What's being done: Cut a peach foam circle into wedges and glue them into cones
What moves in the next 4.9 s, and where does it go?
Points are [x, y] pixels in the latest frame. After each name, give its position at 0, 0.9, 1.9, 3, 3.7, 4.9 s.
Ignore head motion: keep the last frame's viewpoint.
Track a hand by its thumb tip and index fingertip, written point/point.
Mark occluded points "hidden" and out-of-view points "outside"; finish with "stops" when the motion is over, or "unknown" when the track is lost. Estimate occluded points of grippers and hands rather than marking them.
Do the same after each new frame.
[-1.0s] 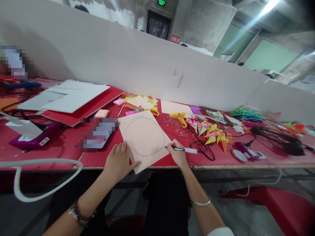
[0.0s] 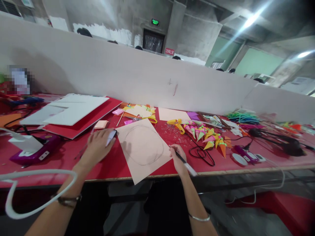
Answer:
black and white pen: [184, 161] [191, 149] [170, 167] [167, 173] [169, 177] [122, 116]
left hand: [116, 139]/[117, 133] [161, 206]/[158, 226] [147, 177]/[144, 181] [141, 176]/[138, 195] [145, 191]/[146, 189] [119, 123]/[118, 118]
right hand: [172, 148]/[171, 148] [183, 135]/[178, 143] [155, 164]/[150, 170] [172, 162]/[164, 186] [167, 163]/[163, 188] [140, 184]/[137, 168]

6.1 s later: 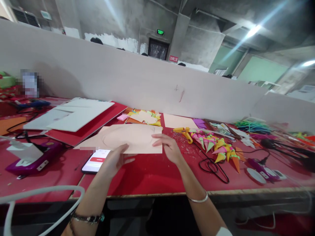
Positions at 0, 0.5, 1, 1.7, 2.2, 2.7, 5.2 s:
peach foam sheet with a drawn circle: [128, 139] [124, 122] [119, 121] [133, 106] [134, 107] [142, 120] [145, 124]
scissors with red and yellow handles: hidden hidden [152, 136] [166, 150] [164, 151] [162, 153] [167, 151]
left hand: [128, 145]/[127, 144] [118, 138]/[118, 139] [118, 128]/[117, 131] [135, 120]/[135, 124] [134, 119]/[135, 123] [143, 129]/[146, 127] [143, 137]/[140, 141]

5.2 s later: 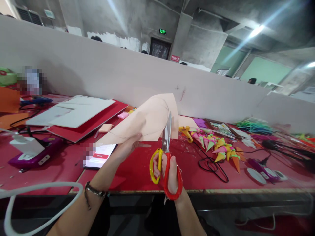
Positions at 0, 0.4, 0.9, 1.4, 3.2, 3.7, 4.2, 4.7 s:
peach foam sheet with a drawn circle: [145, 121] [145, 122] [143, 123] hidden [144, 129] [144, 131] [142, 132] [141, 124]
right hand: [173, 153]/[157, 162] [174, 152]/[158, 164] [174, 152]/[158, 166] [172, 153]/[158, 163] [164, 157]/[161, 153] [179, 151]/[162, 159] [178, 151]/[165, 163] [176, 152]/[162, 162]

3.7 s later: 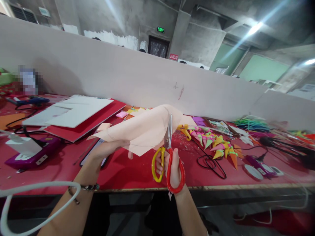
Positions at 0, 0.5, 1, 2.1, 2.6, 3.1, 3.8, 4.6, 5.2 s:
peach foam sheet with a drawn circle: [141, 129] [140, 130] [139, 123] [137, 123] [135, 126] [134, 126] [136, 127] stops
scissors with red and yellow handles: [168, 143] [168, 143] [167, 143] [168, 144] [167, 144] [167, 144] [158, 147] [167, 143] [169, 144]
left hand: [132, 145]/[130, 153] [128, 138]/[126, 140] [130, 126]/[129, 121] [125, 128]/[124, 122] [125, 130]/[124, 124] [120, 127]/[119, 122] unknown
right hand: [176, 148]/[160, 157] [176, 148]/[163, 160] [174, 150]/[160, 160] [175, 150]/[163, 163] [175, 149]/[162, 161] [173, 149]/[163, 162] [160, 153]/[155, 164] [173, 150]/[160, 158] [175, 150]/[163, 162]

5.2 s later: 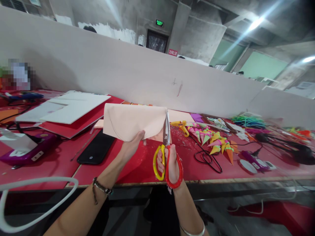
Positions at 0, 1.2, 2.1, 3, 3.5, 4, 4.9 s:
peach foam sheet with a drawn circle: [135, 121] [137, 118] [132, 119] [136, 119] [135, 119] [150, 120] [148, 117]
left hand: [144, 131]/[143, 144] [140, 133]/[138, 145] [131, 135]/[131, 138] [132, 137]/[133, 139] [130, 135]/[131, 132] [143, 133]/[145, 131] [139, 131]/[138, 125]
right hand: [173, 145]/[161, 157] [176, 144]/[162, 157] [172, 144]/[158, 154] [173, 143]/[159, 155] [172, 144]/[161, 157] [169, 145]/[160, 157] [178, 144]/[166, 153]

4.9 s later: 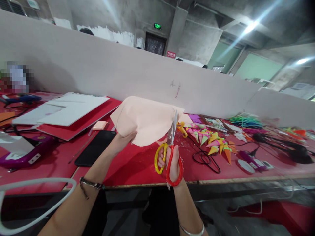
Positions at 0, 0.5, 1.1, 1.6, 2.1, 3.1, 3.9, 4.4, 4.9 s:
peach foam sheet with a drawn circle: [146, 119] [141, 119] [149, 122] [148, 115] [145, 113] hidden [136, 113] [130, 110] [133, 112]
scissors with red and yellow handles: [171, 140] [168, 140] [163, 141] [172, 139] [173, 139] [166, 140] [166, 140] [162, 140] [165, 140]
left hand: [138, 132]/[137, 126] [132, 131]/[131, 123] [141, 132]/[146, 135] [144, 134]/[142, 141] [139, 133]/[133, 139] unknown
right hand: [176, 145]/[164, 154] [175, 145]/[163, 156] [167, 147]/[157, 158] [176, 146]/[162, 152] [177, 145]/[164, 151] [168, 147]/[157, 152] [171, 145]/[160, 156] [164, 148]/[155, 155] [170, 145]/[158, 156]

